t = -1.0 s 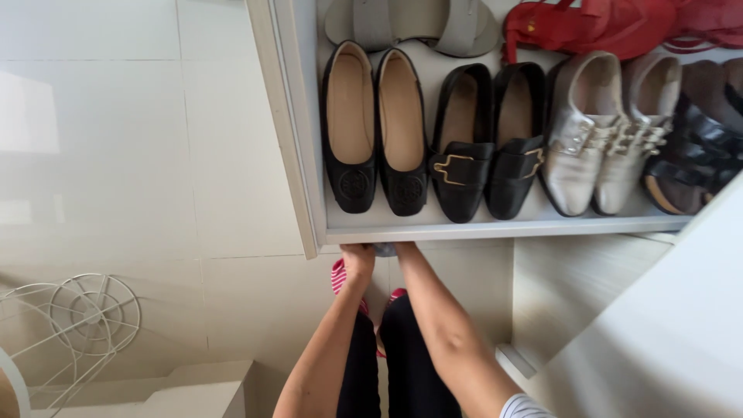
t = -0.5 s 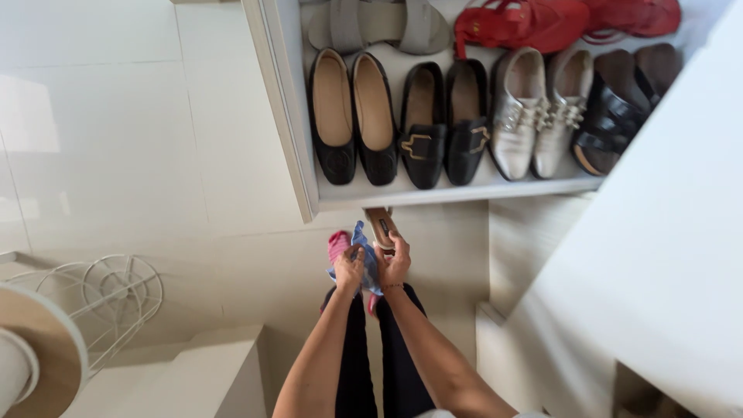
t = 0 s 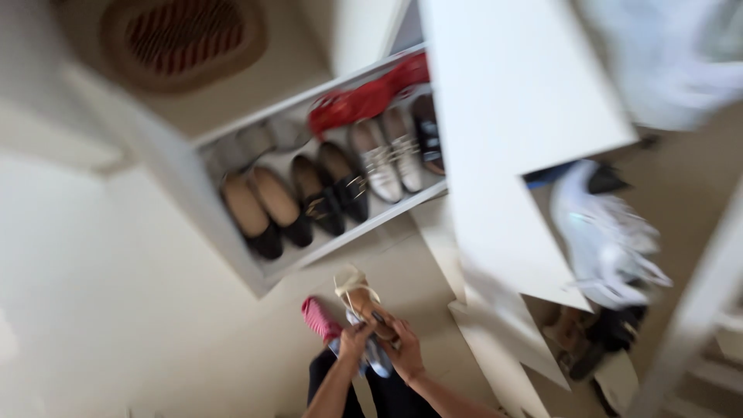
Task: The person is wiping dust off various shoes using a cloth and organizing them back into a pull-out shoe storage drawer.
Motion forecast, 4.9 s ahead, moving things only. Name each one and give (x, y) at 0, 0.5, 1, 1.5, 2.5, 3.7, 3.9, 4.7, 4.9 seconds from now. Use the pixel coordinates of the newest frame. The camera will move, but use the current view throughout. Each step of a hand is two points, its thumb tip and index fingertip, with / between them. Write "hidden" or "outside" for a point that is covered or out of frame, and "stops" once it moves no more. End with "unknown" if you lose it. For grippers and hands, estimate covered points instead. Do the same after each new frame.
beige heeled sandal: (362, 302) (479, 309) (601, 389) (678, 390) (621, 323) (613, 318) stops
blue checked cloth: (371, 352) (443, 357) (542, 406) (560, 415) (522, 417) outside outside outside outside
left hand: (373, 323)/(373, 329) (474, 353)/(458, 343) outside/(559, 409) outside/(581, 403) (548, 405)/(539, 393) outside outside outside outside
right hand: (379, 340)/(383, 319) (478, 392)/(507, 366) outside (632, 406)/(665, 411) (624, 331)/(621, 324) outside outside outside outside

